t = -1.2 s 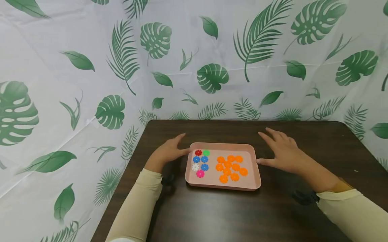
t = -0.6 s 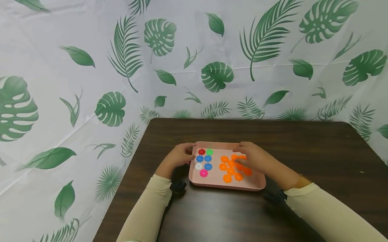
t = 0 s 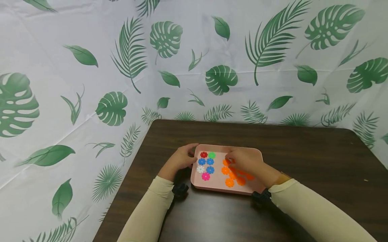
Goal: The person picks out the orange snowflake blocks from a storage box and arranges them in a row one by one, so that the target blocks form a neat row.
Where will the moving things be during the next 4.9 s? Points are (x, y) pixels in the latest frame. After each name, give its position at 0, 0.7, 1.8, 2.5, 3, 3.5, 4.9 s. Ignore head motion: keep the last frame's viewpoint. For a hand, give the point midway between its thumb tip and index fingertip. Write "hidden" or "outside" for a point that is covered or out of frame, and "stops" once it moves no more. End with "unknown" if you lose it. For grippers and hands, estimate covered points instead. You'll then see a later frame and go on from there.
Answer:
orange snowflake block: (226, 162) (225, 163) (239, 156) (272, 155) (273, 158) stops
right hand: (232, 165) (227, 166) (242, 157) (275, 156) (276, 159) (277, 154) (225, 175)

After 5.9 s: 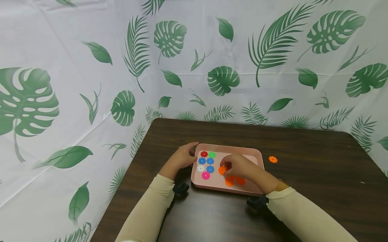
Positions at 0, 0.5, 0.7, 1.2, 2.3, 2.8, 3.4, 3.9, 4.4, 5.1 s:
orange snowflake block: (222, 170) (226, 168) (231, 166) (252, 155) (283, 162) stops
orange snowflake block: (231, 166) (231, 166) (231, 166) (231, 166) (231, 166) (231, 166) (231, 166) (231, 166) (230, 164) (256, 151)
right hand: (223, 172) (228, 169) (233, 167) (255, 156) (286, 162) (288, 160) (248, 156) (230, 166) (231, 165) (259, 149)

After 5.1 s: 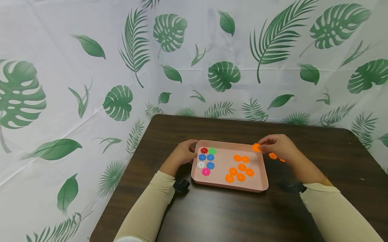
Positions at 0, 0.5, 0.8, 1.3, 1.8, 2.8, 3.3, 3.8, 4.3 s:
orange snowflake block: (256, 148) (292, 156) stops
orange snowflake block: (233, 171) (233, 171) (233, 171) (233, 171) (233, 171) (232, 170) (238, 166) (267, 156) (303, 159)
right hand: (259, 146) (296, 154) (297, 157) (299, 157) (259, 153) (234, 173) (238, 167) (268, 158) (304, 160)

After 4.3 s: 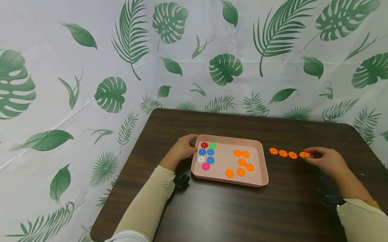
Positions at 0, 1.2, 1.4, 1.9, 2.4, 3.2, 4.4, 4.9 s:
orange snowflake block: (229, 173) (229, 173) (229, 173) (229, 173) (226, 166) (237, 157) (312, 156) (313, 157)
left hand: (200, 143) (200, 143) (200, 142) (200, 141) (199, 135) (199, 138) stops
right hand: (306, 155) (305, 154) (293, 148) (237, 160) (226, 165) (239, 157) (313, 154) (316, 157)

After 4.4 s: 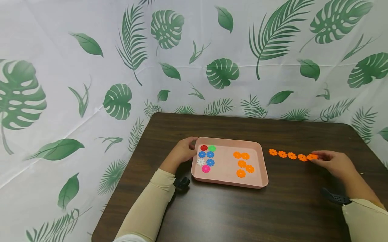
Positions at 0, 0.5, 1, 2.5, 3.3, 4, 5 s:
orange snowflake block: (237, 155) (237, 155) (237, 155) (238, 155) (239, 157) (242, 158) (311, 148)
right hand: (314, 156) (316, 159) (312, 155) (240, 157) (240, 159) (243, 159) (313, 148)

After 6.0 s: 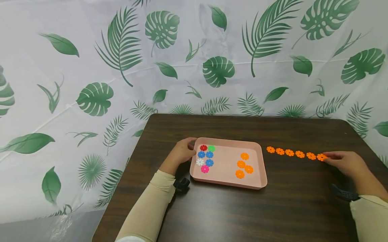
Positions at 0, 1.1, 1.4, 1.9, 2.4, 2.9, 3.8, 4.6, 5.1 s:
pink snowflake block: (204, 169) (204, 169) (204, 169) (204, 169) (205, 168) (205, 165) (224, 152) (273, 156) (273, 156)
right hand: (328, 158) (242, 141) (216, 156) (206, 168) (206, 170) (206, 168) (226, 154) (274, 156) (274, 158)

